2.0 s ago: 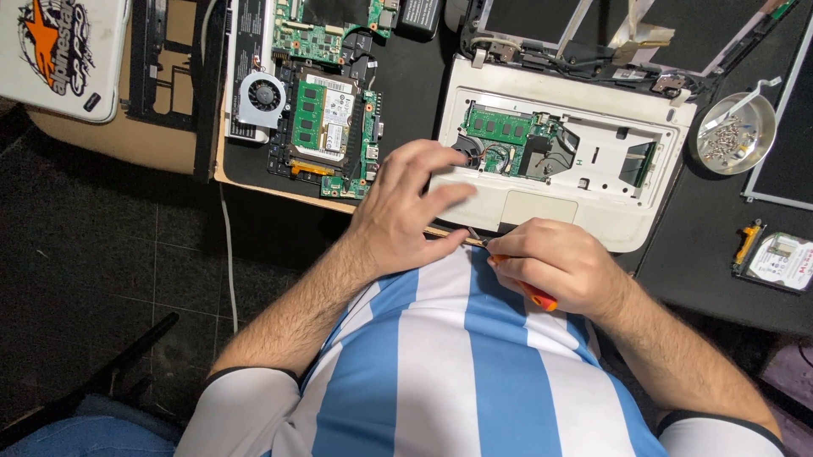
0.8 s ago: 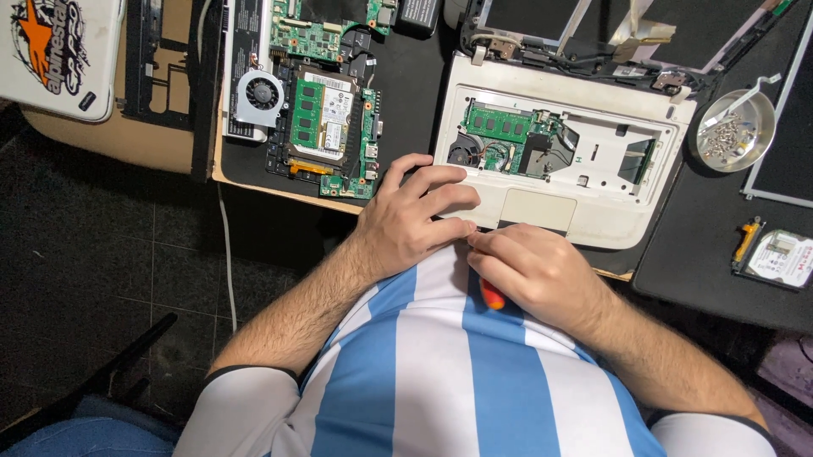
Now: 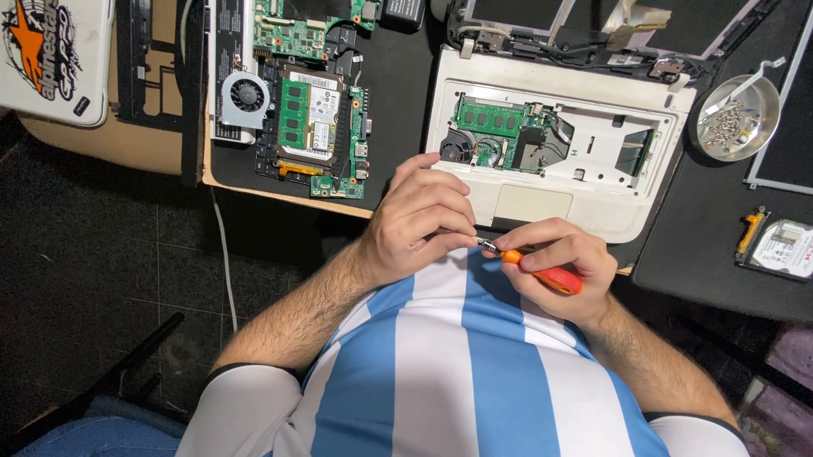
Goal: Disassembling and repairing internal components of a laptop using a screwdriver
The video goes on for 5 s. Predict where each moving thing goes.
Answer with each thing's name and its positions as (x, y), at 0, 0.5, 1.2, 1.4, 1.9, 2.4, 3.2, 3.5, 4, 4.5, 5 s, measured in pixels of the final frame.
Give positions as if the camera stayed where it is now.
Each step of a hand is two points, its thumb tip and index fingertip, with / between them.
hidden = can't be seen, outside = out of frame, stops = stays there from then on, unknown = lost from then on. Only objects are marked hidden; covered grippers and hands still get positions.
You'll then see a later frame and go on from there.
orange-red screwdriver: (536, 268) (539, 245) (463, 118) (458, 135) (455, 118) (427, 126) (525, 77) (552, 204) (553, 167) (479, 26) (483, 26)
dark gray laptop: (567, 91) (567, 91) (557, 59) (554, 57) (557, 56) (562, 55) (577, 55) (576, 53) (579, 51) (595, 48) (600, 53)
left hand: (481, 243)/(473, 233) (484, 263)/(475, 224) (445, 216)/(419, 190) (445, 217)/(416, 192) (445, 217)/(417, 189) (448, 216)/(419, 189) stops
right hand: (510, 273)/(525, 267) (514, 253)/(564, 220) (446, 135)/(466, 105) (452, 151)/(450, 122) (442, 142)/(447, 107) (426, 146)/(433, 122) (509, 100)/(508, 129) (526, 253)/(552, 199) (549, 189)/(561, 173) (462, 39)/(455, 28) (463, 46)/(466, 20)

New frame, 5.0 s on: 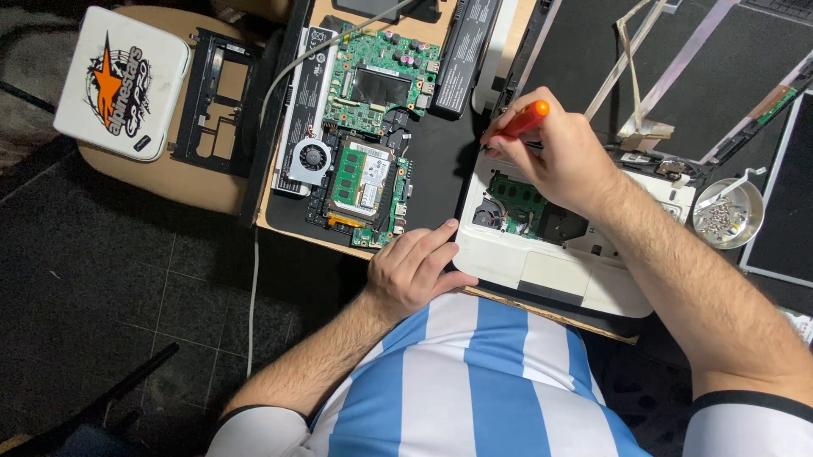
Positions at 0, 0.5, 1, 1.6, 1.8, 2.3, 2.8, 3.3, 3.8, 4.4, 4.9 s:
orange-red screwdriver: (516, 126) (520, 130) (518, 131) (521, 128) (519, 132) (465, 107) (771, 226) outside outside outside outside
white laptop palmrest cover: (574, 232) (575, 232) (575, 233) (572, 231) (573, 232) (575, 236) (578, 228) (575, 252) (581, 276) (622, 263) (626, 266)
dark gray laptop: (610, 155) (610, 155) (611, 156) (614, 155) (612, 156) (622, 155) (594, 148) (603, 156) (603, 156) (603, 156) (600, 150)
left hand: (478, 281)/(454, 247) (480, 280)/(455, 247) (482, 281)/(456, 247) (481, 279)/(455, 247) (482, 280)/(455, 248) (482, 284)/(462, 242) (482, 281)/(463, 245) (458, 267)/(457, 230) (468, 288)/(474, 246) (488, 269)/(493, 228) (561, 28)/outside
right hand: (498, 138)/(502, 120) (502, 141)/(510, 123) (495, 144)/(513, 126) (495, 139)/(516, 124) (491, 144)/(514, 128) (459, 129)/(478, 107) (708, 221)/(687, 215) (673, 295)/(714, 316) (733, 308)/(719, 320) (764, 351)/(696, 289) (741, 308)/(727, 278)

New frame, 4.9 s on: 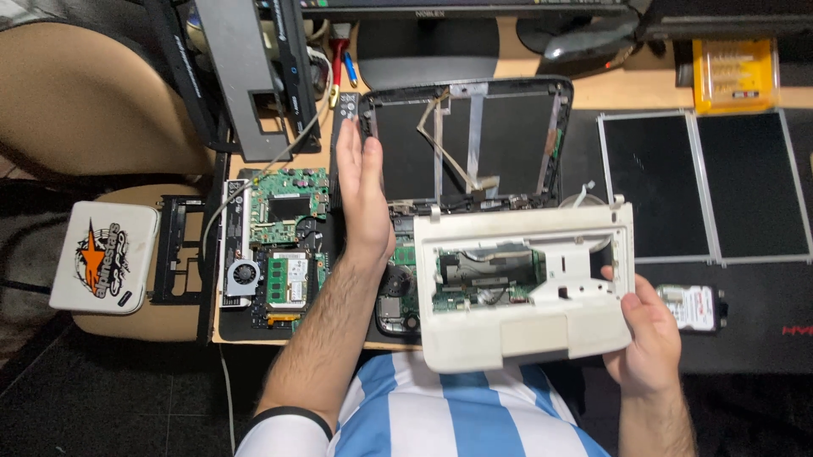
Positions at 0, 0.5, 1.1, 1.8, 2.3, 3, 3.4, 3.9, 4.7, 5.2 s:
white laptop palmrest cover: (525, 286) (681, 288) (507, 121) (443, 100) (442, 83) (440, 76) (440, 76) (440, 76) hidden hidden
dark gray laptop: (464, 203) (468, 260) (486, 274) (487, 276) (488, 273) (485, 271) (472, 263) (470, 230) (472, 234) (469, 236)
left hand: (369, 144)/(346, 120) (354, 193)/(383, 222) (390, 197)/(385, 162) (396, 175)/(391, 156) (374, 205)/(399, 215) (368, 263)/(386, 231) (370, 222)/(387, 217) (371, 166)/(373, 165) (384, 279)/(392, 258) (377, 278)/(395, 264)
right hand: (626, 294)/(611, 272) (751, 273)/(723, 249) (593, 156)/(582, 128) (506, 156)/(510, 122) (458, 139)/(455, 130) (695, 260)/(690, 275) (531, 314)/(533, 322) (509, 306)/(515, 320) (511, 307)/(515, 314) (490, 306)/(491, 304)

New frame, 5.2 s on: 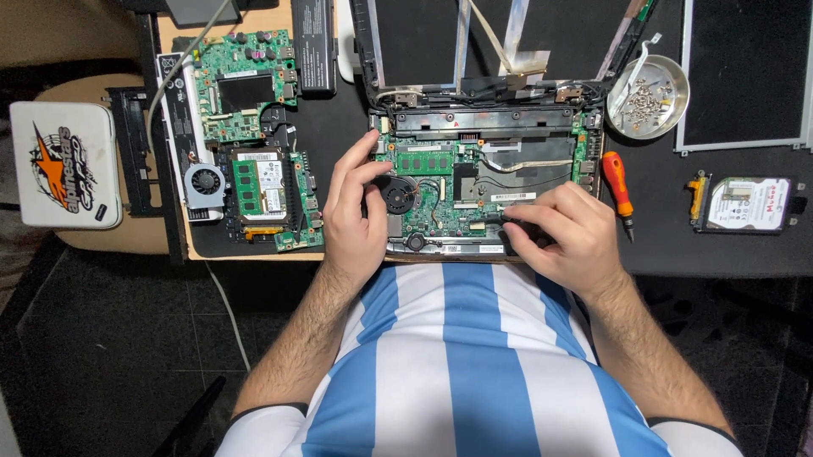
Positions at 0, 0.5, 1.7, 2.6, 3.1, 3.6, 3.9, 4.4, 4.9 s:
orange-red screwdriver: (620, 194) (620, 194) (578, 172) (543, 190) (545, 191) (545, 193) (547, 194) (547, 197) (551, 203)
dark gray laptop: (485, 124) (486, 128) (480, 129) (483, 121) (480, 118) (481, 114) stops
left hand: (368, 184)/(390, 165) (410, 196)/(408, 184) (434, 201)/(416, 175) stops
right hand: (510, 214)/(511, 211) (632, 180)/(636, 175) (536, 186)/(560, 169) (515, 202)/(540, 180) (517, 201)/(541, 185) (518, 200)/(528, 193) (521, 202)/(533, 196) (519, 203)/(532, 196) (522, 207)/(537, 203)

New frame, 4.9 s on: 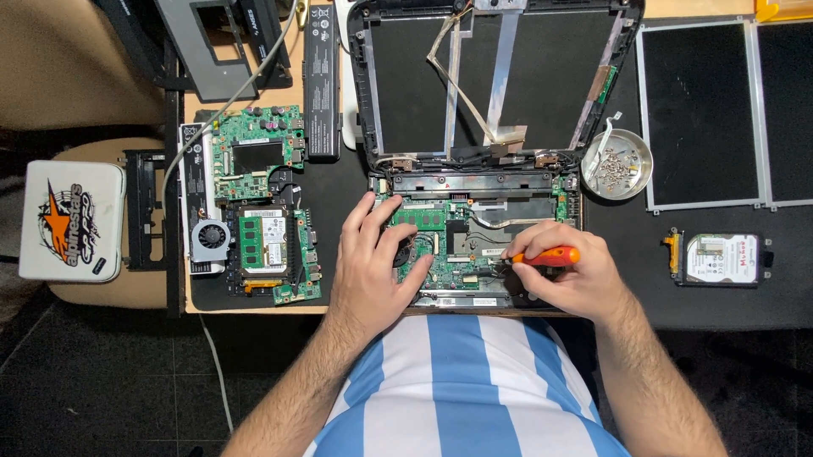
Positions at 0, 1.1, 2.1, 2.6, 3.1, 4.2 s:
orange-red screwdriver: (540, 259) (533, 287) (534, 298) stops
right hand: (514, 263)/(527, 259) (503, 263)/(525, 272) (501, 258)/(530, 283) (503, 255)/(528, 280) stops

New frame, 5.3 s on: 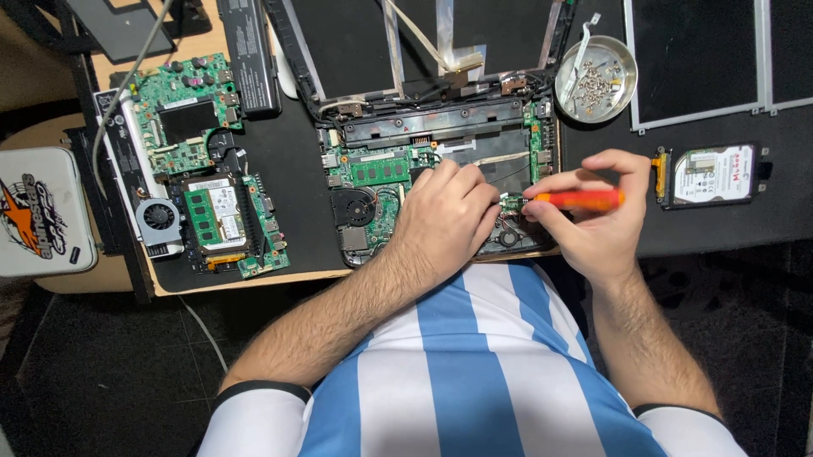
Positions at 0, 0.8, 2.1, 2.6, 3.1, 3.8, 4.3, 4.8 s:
orange-red screwdriver: (568, 199) (560, 194) (560, 214) (545, 248) (525, 258) (514, 262) (522, 264) (541, 257)
left hand: (497, 203)/(490, 201) (495, 201)/(488, 201) (498, 197)/(485, 204) (496, 193)/(491, 194) (494, 196)/(486, 198) (493, 195)/(486, 198) (490, 197)/(487, 199) (469, 215)/(465, 209)
right hand: (533, 200)/(592, 165) (532, 190)/(585, 179) (521, 203)/(574, 203) (515, 232)/(547, 240) (501, 234)/(517, 250) (493, 240)/(502, 250) (495, 239)/(506, 252) (510, 233)/(532, 247)

